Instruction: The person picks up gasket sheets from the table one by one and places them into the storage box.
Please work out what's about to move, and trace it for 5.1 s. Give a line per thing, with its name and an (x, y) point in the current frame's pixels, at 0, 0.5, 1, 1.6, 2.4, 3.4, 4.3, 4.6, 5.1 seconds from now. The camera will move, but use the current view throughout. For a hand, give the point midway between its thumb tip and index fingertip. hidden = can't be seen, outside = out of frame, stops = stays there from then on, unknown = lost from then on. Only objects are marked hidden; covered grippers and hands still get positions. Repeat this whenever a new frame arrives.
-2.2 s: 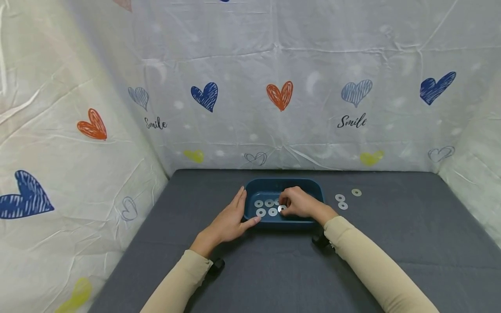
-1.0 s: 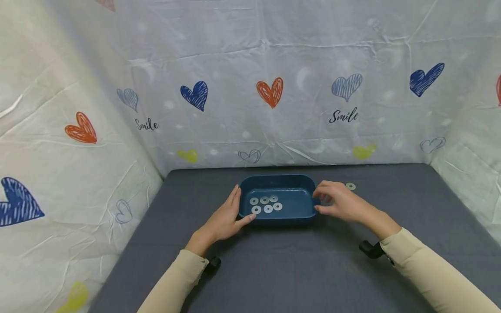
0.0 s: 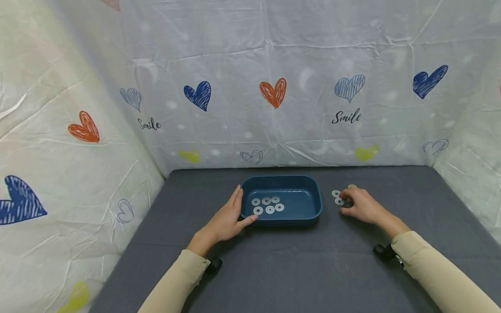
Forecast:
round metal gasket: (340, 201) (338, 201) (336, 203) (335, 203) (337, 198) (331, 193) (301, 193) (293, 193) (286, 194)
right hand: (321, 202) (318, 201) (316, 203) (318, 203) (318, 198) (311, 193) (282, 193) (274, 192) (268, 193)

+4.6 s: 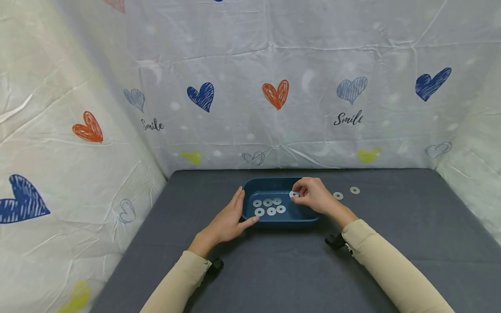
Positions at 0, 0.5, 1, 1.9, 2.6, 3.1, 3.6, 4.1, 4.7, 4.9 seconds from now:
right hand: (275, 193) (270, 194) (267, 197) (273, 201) (296, 204) (314, 202) (321, 197) (320, 194) stops

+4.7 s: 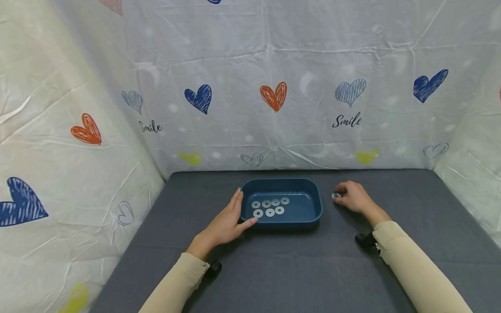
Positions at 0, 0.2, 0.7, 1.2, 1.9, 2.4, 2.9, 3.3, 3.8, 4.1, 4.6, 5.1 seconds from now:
round metal gasket: (336, 196) (336, 197) (335, 197) (336, 197) (337, 196) (338, 198) (333, 198) (324, 200) (313, 199) (303, 200) (291, 202) (288, 208)
right hand: (317, 193) (317, 194) (316, 195) (317, 196) (319, 195) (318, 198) (313, 198) (304, 200) (294, 199) (284, 200) (273, 201) (270, 207)

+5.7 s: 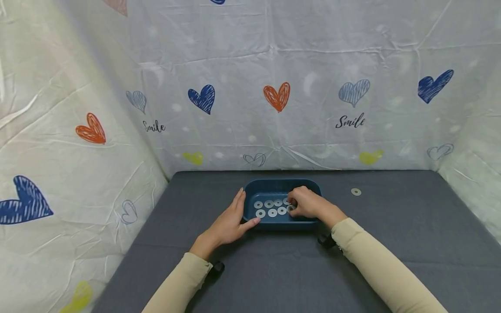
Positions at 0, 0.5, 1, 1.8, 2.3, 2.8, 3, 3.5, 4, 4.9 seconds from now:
right hand: (272, 207) (287, 206) (311, 204) (339, 197) (340, 191) (337, 188) (336, 189) (337, 191) stops

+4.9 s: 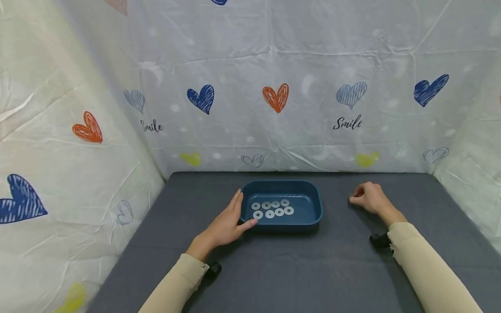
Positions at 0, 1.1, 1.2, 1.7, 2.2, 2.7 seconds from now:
round metal gasket: (352, 198) (341, 193) (339, 193) (329, 193) (309, 193) (292, 199)
right hand: (334, 196) (321, 193) (320, 192) (310, 192) (290, 193) (274, 199)

